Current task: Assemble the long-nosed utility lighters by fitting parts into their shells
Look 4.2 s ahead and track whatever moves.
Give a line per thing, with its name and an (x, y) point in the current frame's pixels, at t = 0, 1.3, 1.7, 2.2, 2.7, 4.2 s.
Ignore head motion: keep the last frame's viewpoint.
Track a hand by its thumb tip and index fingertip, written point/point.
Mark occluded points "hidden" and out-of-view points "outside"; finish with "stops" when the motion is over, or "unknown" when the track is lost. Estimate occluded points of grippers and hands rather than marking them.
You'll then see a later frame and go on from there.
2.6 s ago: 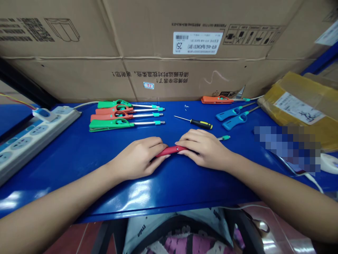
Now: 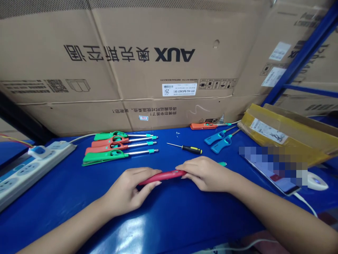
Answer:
red utility lighter: (168, 175) (168, 172) (163, 165) (160, 164) (161, 164) (155, 143)
black and yellow screwdriver: (185, 148) (185, 148) (184, 149) (183, 150) (177, 158) (184, 153)
left hand: (157, 183)/(165, 175) (159, 180)/(167, 172) (154, 168)/(154, 175) (150, 164)/(146, 177) (156, 167)/(154, 171) (145, 155)/(150, 152)
right hand: (183, 176)/(175, 173) (183, 173)/(178, 172) (187, 165)/(183, 153) (186, 164)/(186, 163) (185, 165)/(183, 166) (188, 158)/(187, 152)

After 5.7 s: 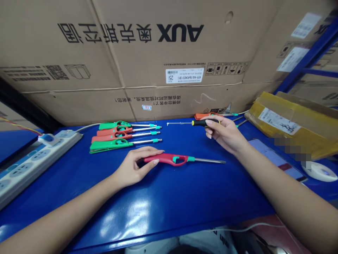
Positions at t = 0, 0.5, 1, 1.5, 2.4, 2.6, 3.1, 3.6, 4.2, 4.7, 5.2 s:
red utility lighter: (175, 159) (184, 166) (184, 167) (184, 167) (181, 167) (183, 167) (187, 175) (188, 174) (189, 174) (186, 176) (189, 174)
black and yellow screwdriver: (196, 123) (184, 142) (186, 142) (186, 143) (183, 153) (185, 148) (179, 155) (178, 158) (170, 160) (170, 159) (168, 164)
left hand: (159, 162)/(164, 152) (172, 178)/(172, 153) (162, 157)/(163, 155) (162, 158)/(163, 159) (164, 166)/(165, 166) (169, 178)/(168, 158) (175, 187)/(176, 172) (177, 189)/(177, 174) stops
right hand: (206, 122)/(203, 120) (193, 133)/(191, 136) (193, 131)/(192, 136) (192, 133)/(191, 137) (187, 151)/(187, 146) (191, 141)/(191, 138) (175, 139)/(179, 145) (172, 148)/(177, 149) (173, 160)/(161, 137) (169, 167)/(158, 142) (171, 163)/(153, 154)

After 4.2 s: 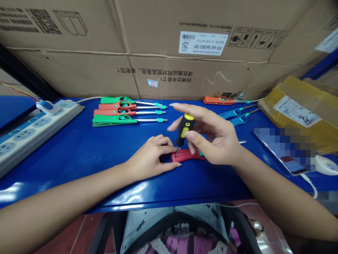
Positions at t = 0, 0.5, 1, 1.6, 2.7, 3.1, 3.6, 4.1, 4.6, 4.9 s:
red utility lighter: (194, 155) (191, 155) (194, 154) (188, 155) (192, 154) (186, 156) (195, 153) (185, 157) (198, 152) (194, 153)
right hand: (185, 136)/(174, 109) (181, 142)/(171, 113) (185, 138)/(166, 124) (185, 141)/(162, 119) (193, 139)/(170, 117) (187, 139)/(172, 121) (192, 135)/(174, 114) (185, 142)/(172, 126) (195, 131)/(175, 114) (194, 137)/(172, 124)

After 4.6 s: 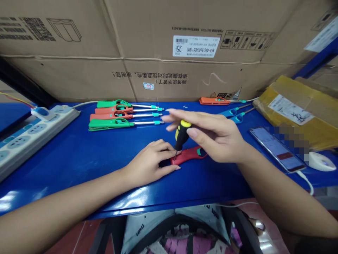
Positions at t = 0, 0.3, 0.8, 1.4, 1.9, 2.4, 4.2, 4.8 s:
red utility lighter: (194, 153) (191, 154) (185, 157) (193, 148) (191, 121) (235, 106) (234, 112) (235, 111)
black and yellow screwdriver: (181, 138) (178, 141) (177, 140) (217, 107) (210, 126) (195, 134) (227, 113) (232, 110)
orange lighter shell cover half: (214, 100) (214, 100) (214, 100) (214, 100) (214, 100) (214, 100) (240, 87) (195, 104)
orange lighter shell base half: (214, 103) (214, 103) (214, 103) (214, 103) (214, 103) (214, 103) (234, 93) (192, 109)
left hand: (180, 168)/(182, 157) (179, 167)/(180, 159) (178, 165)/(178, 160) (172, 159)/(179, 147) (177, 139)/(173, 138) (224, 115)/(223, 109) (213, 110)/(212, 103) (177, 119)/(180, 111)
right hand: (188, 134)/(168, 117) (188, 139)/(165, 127) (178, 145)/(169, 132) (212, 113)/(215, 87) (210, 128)/(207, 125) (192, 134)/(191, 134) (215, 120)/(221, 116) (219, 111)/(232, 106)

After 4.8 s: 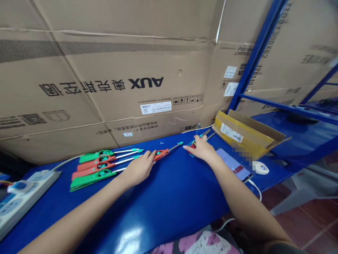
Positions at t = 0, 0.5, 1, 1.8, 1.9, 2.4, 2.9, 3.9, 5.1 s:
red utility lighter: (193, 147) (189, 142) (187, 139) (184, 134) stops
black and yellow screwdriver: (194, 143) (193, 142) (187, 146) (173, 156) (173, 156) (174, 152) stops
orange lighter shell cover half: (160, 154) (150, 181) (146, 181) (145, 181) (146, 178) (145, 173) (141, 169) stops
orange lighter shell base half: (160, 156) (152, 183) (150, 184) (153, 185) (153, 184) (151, 186) (151, 184) (152, 181) (153, 181)
lighter inner mechanism with metal nozzle: hidden hidden hidden (174, 171) (175, 169) (171, 174) (170, 170) (167, 174) (164, 172)
left hand: (154, 161)/(156, 152) (146, 188)/(154, 174) (145, 189)/(151, 173) (147, 186)/(152, 176) (146, 184)/(151, 177) (142, 176)/(146, 173) (138, 173)/(141, 167) (144, 189)/(149, 180) (147, 187)/(151, 182)

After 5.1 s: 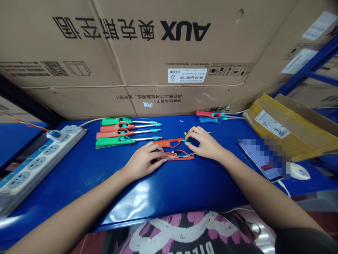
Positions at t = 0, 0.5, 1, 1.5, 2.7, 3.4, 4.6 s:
orange lighter shell base half: (175, 157) (175, 157) (175, 157) (175, 157) (172, 159) stops
lighter inner mechanism with metal nozzle: (182, 150) (180, 148) (179, 148) (179, 148) (176, 151) (172, 151) (175, 157)
left hand: (166, 160)/(169, 157) (163, 153)/(167, 149) (163, 154)/(167, 148) (166, 158)/(170, 151) (165, 164)/(166, 151) (165, 169)/(167, 156) (166, 166)/(168, 153)
right hand: (187, 143)/(186, 141) (183, 148)/(185, 151) (185, 146)/(186, 146) (180, 146)/(180, 143) (178, 152)/(174, 148) (175, 151)/(171, 153) (173, 161)/(173, 162)

